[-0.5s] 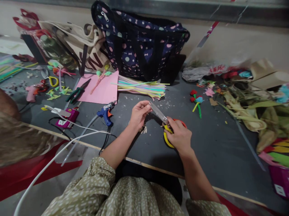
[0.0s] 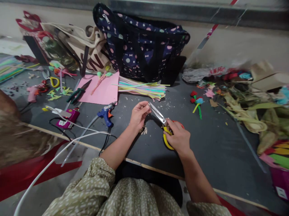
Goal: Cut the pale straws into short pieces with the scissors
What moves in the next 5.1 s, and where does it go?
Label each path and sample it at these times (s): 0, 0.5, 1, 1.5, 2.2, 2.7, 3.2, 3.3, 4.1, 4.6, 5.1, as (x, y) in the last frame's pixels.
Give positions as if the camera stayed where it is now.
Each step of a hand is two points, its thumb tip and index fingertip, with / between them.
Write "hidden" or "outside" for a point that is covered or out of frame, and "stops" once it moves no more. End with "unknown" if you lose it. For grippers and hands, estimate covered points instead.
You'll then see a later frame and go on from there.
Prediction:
scissors with yellow and red handles: (165, 123) (165, 124) (165, 124) (170, 122) (175, 118) (178, 118) (182, 115) (182, 116) (181, 115) (177, 119) (172, 123)
short pale straw piece: (149, 105) (149, 106) (150, 106) (149, 105) (142, 102) hidden hidden hidden hidden hidden hidden
short pale straw piece: hidden hidden hidden hidden hidden hidden hidden hidden hidden (158, 114) (162, 123)
left hand: (149, 107)/(147, 103) (150, 108)/(148, 105) (151, 107)/(148, 105) (150, 106)/(147, 102) (144, 105)/(143, 102) (133, 126)/(135, 122) (134, 125)/(132, 125) (137, 124)/(135, 118) (165, 127)/(165, 128) (158, 115)/(157, 114) (162, 122)/(160, 122)
right hand: (167, 130)/(166, 120) (166, 129)/(166, 120) (167, 130)/(166, 121) (170, 127)/(170, 119) (175, 124)/(177, 116) (178, 124)/(179, 117) (181, 121)/(182, 115) (181, 121)/(182, 115) (180, 122)/(181, 115) (175, 124)/(176, 117) (171, 127)/(172, 119)

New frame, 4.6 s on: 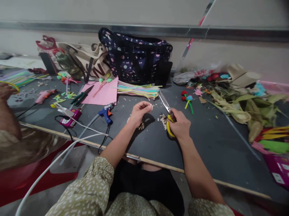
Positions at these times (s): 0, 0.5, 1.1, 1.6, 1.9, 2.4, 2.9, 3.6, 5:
scissors with yellow and red handles: (170, 113) (166, 116) (164, 117) (163, 118) (163, 118) (162, 119) (165, 116) (163, 118) (161, 117)
short pale straw piece: (151, 107) (156, 115) (146, 104) stops
left hand: (152, 107)/(151, 107) (156, 114)/(154, 114) (146, 104)/(145, 104) (146, 104)/(145, 104) (146, 104)/(145, 104) stops
right hand: (168, 118)/(169, 111) (166, 120)/(165, 112) (165, 121)/(164, 113) (166, 120)/(163, 114) (166, 121)/(163, 114) (165, 121)/(162, 115) (166, 122)/(165, 113) (164, 123)/(163, 114) (161, 122)/(161, 113)

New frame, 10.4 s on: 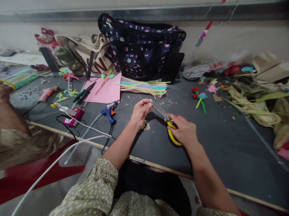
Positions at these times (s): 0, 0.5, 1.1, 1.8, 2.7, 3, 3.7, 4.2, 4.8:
right hand: (170, 125)/(169, 115) (171, 124)/(168, 116) (171, 125)/(170, 114) (170, 125)/(170, 114) (169, 125)/(168, 116) (169, 125)/(168, 116) (172, 123)/(171, 114) (174, 120)/(176, 111) (170, 123)/(168, 115)

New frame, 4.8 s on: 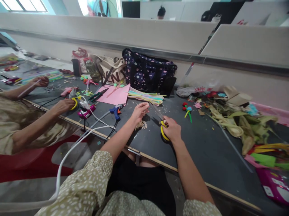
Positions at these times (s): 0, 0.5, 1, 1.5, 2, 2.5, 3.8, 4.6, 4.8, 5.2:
left hand: (149, 106)/(148, 104) (149, 106)/(148, 105) (147, 106)/(147, 105) (149, 107)/(149, 105) (148, 108)/(148, 107) (149, 108)/(147, 107) (148, 108)/(147, 107) (148, 107)/(147, 107) (144, 106)/(144, 105) (141, 117)/(143, 116)

